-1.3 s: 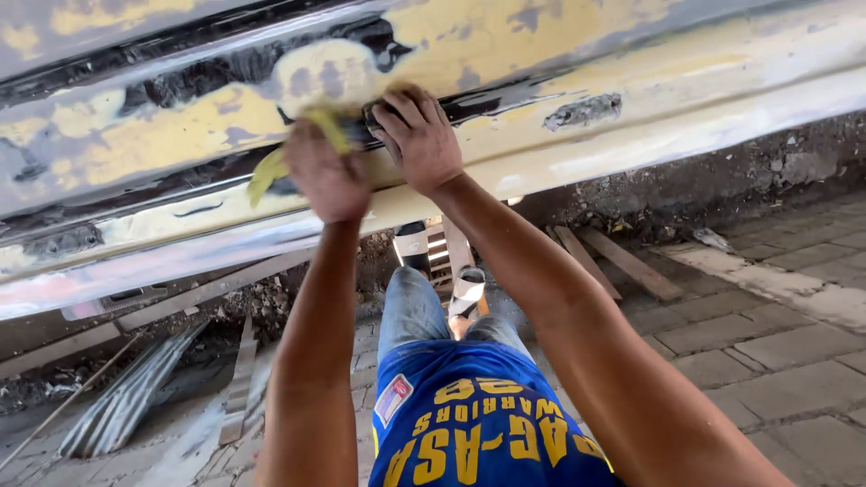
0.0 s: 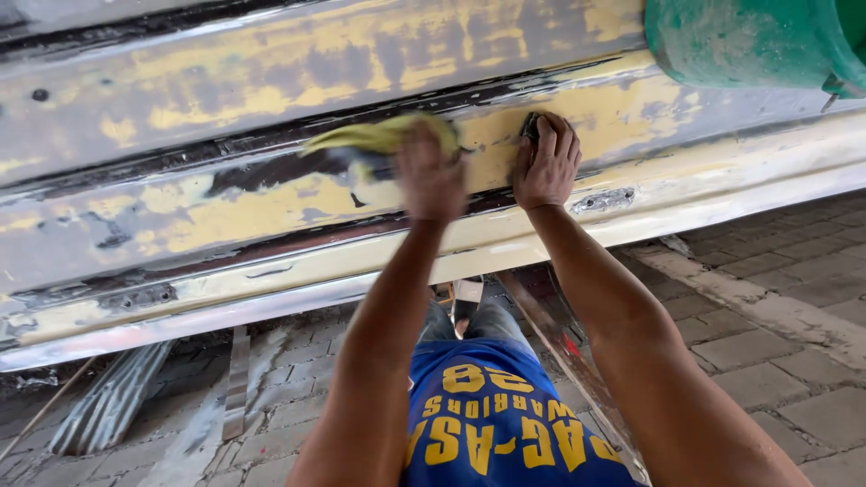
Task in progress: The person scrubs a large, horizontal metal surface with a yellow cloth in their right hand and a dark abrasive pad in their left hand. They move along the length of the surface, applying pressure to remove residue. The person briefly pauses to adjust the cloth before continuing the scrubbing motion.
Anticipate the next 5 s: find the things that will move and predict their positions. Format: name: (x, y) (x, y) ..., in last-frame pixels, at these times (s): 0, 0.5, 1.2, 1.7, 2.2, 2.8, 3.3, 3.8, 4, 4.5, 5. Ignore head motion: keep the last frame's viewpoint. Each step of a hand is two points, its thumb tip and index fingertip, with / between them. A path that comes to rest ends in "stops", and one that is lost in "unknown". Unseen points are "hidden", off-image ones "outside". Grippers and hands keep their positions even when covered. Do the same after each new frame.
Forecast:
yellow cloth: (386, 138) (219, 204) (217, 214) (213, 218) (216, 217) (219, 214) (220, 217) (219, 213) (223, 211) stops
dark abrasive pad: (533, 129) (529, 126) (350, 151) (363, 147) (471, 135) (478, 123) (345, 154) (575, 105) (467, 119) (492, 121) (358, 159)
left hand: (454, 159)/(420, 129) (278, 184)/(239, 182) (285, 182)/(234, 190) (289, 187)/(238, 194) (288, 190)/(240, 194) (287, 189)/(242, 192) (289, 188)/(243, 193) (293, 184)/(242, 190) stops
right hand: (526, 140)/(541, 116) (523, 142)/(537, 119) (364, 163)/(357, 145) (367, 162)/(360, 150) (474, 149)/(463, 134) (476, 141)/(466, 127) (359, 169)/(347, 154) (572, 120)/(573, 104) (469, 136)/(459, 127) (495, 129)/(487, 124) (381, 166)/(374, 155)

